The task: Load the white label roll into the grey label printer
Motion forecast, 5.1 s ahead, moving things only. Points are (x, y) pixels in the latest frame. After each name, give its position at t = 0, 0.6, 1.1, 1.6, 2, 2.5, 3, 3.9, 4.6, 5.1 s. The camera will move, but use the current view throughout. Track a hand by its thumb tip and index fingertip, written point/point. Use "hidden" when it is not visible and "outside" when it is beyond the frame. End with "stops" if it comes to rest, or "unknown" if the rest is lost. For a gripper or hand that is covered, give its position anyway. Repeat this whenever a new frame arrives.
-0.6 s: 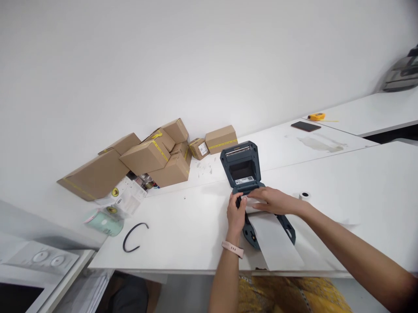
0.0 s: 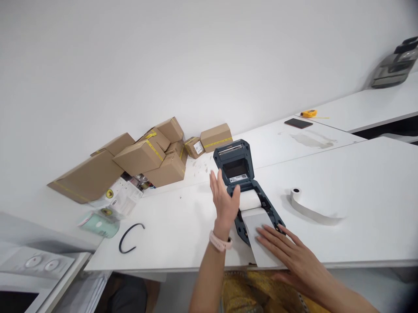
grey label printer: (247, 196) (257, 206) (256, 209) stops
left hand: (237, 186)/(222, 170) (241, 181)/(241, 174) (257, 241)/(257, 225) (256, 250)/(256, 234) (256, 249)/(257, 238) (254, 245)/(259, 240) (243, 256)/(256, 261) (256, 251)/(271, 271) (268, 254)/(278, 268) (268, 254)/(274, 258)
right hand: (273, 260)/(256, 239) (281, 257)/(266, 254) (282, 263)/(266, 257) (286, 232)/(286, 212) (271, 217)/(275, 204) (270, 218)/(275, 202) (268, 228)/(255, 218) (291, 237)/(291, 247) (289, 240)/(286, 243) (261, 229)/(253, 216)

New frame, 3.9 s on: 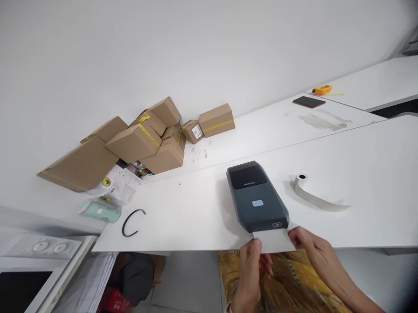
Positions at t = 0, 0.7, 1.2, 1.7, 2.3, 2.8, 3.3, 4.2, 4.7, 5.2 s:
grey label printer: (257, 198) (257, 198) (257, 198) (257, 198) (254, 199) (255, 199) (255, 199) (252, 185) (250, 183) (250, 182)
left hand: (257, 240)/(271, 257) (270, 243)/(278, 255) (270, 243)/(274, 245) (226, 232)/(239, 234) (238, 224)/(232, 211) (240, 225)/(232, 211) (240, 226)/(232, 212) (231, 176)/(224, 169) (234, 177)/(225, 169) (235, 181)/(229, 178)
right hand: (295, 226)/(293, 235) (293, 230)/(289, 232) (263, 218)/(255, 206) (274, 221)/(267, 201) (258, 222)/(255, 205) (259, 218)/(256, 206) (269, 216)/(261, 202) (244, 129)/(238, 131) (247, 126)/(248, 113) (250, 193)/(238, 181)

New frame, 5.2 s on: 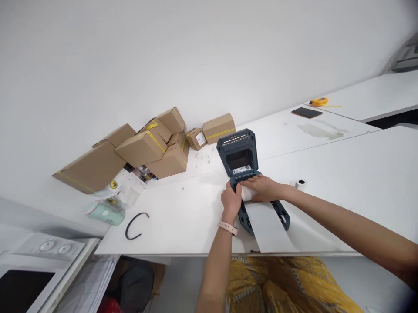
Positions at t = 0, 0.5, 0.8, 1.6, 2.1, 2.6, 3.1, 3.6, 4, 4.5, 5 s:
large white label roll: (251, 191) (249, 190) (252, 189) (278, 180) stops
small white paper roll: (301, 185) (301, 185) (301, 185) (301, 185) (301, 185) (273, 190) (252, 193) stops
left hand: (238, 184)/(232, 182) (234, 184)/(231, 182) (235, 184)/(230, 179) (236, 184)/(229, 179) (236, 184)/(230, 179) (237, 184)/(229, 179) (236, 184)/(230, 179) (239, 184)/(230, 178) (239, 184)/(229, 178) (241, 184)/(229, 178) (258, 236)/(261, 226)
right hand: (252, 196)/(240, 184) (254, 199)/(238, 185) (263, 200)/(244, 184) (285, 190)/(272, 175) (307, 181)/(296, 177) unknown

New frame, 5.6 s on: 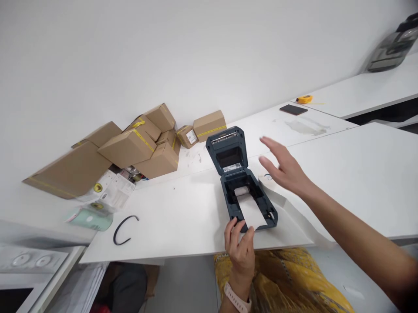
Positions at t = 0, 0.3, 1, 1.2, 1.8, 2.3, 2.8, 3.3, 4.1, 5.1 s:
grey label printer: (240, 182) (242, 184) (245, 198) (246, 198) (247, 198) (249, 201) (246, 198) (245, 198) (247, 196) (243, 185)
left hand: (246, 232)/(253, 230) (246, 234)/(253, 232) (246, 234)/(253, 236) (245, 235)/(253, 236) (234, 221)/(221, 209) (236, 215)/(223, 205) (227, 228)/(233, 228) (255, 230)/(259, 239) (220, 224)/(218, 212) (226, 186)/(218, 174)
right hand: (260, 160)/(256, 141) (235, 125)/(227, 131) (267, 219)/(255, 208) (267, 221)/(257, 213) (262, 207)/(267, 191) (263, 208)/(264, 194) (261, 214)/(249, 204) (263, 214)/(251, 203) (271, 210)/(269, 189) (238, 133)/(234, 128)

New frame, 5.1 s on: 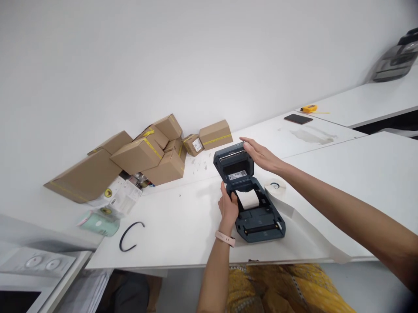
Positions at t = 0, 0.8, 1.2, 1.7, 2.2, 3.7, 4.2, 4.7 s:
small white paper roll: (247, 197) (247, 197) (245, 194) (246, 204) (244, 200) (320, 173) (307, 190) hidden
right hand: (244, 143)/(240, 138) (236, 136)/(238, 139) (246, 185)/(255, 194) (247, 197)/(256, 209) (239, 202)/(238, 197) (326, 175)/(310, 174) (313, 195)/(297, 186) (283, 200)/(269, 179)

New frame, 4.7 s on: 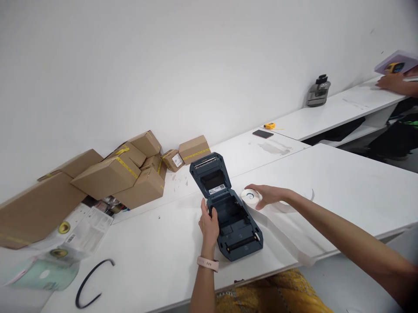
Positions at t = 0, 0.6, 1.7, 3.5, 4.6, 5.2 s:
grey label printer: (227, 209) (225, 210) (226, 207) (230, 223) stops
large white label roll: (251, 199) (236, 210) (226, 214) hidden hidden hidden
left hand: (212, 208)/(204, 199) (212, 209)/(208, 199) (212, 209)/(214, 202) (250, 267)/(257, 277) (226, 237)/(215, 227) (261, 292)/(265, 294)
right hand: (258, 209)/(245, 191) (246, 217)/(228, 199) (229, 226)/(216, 211) (253, 234)/(240, 227) (249, 227)/(248, 210) (254, 231)/(241, 221)

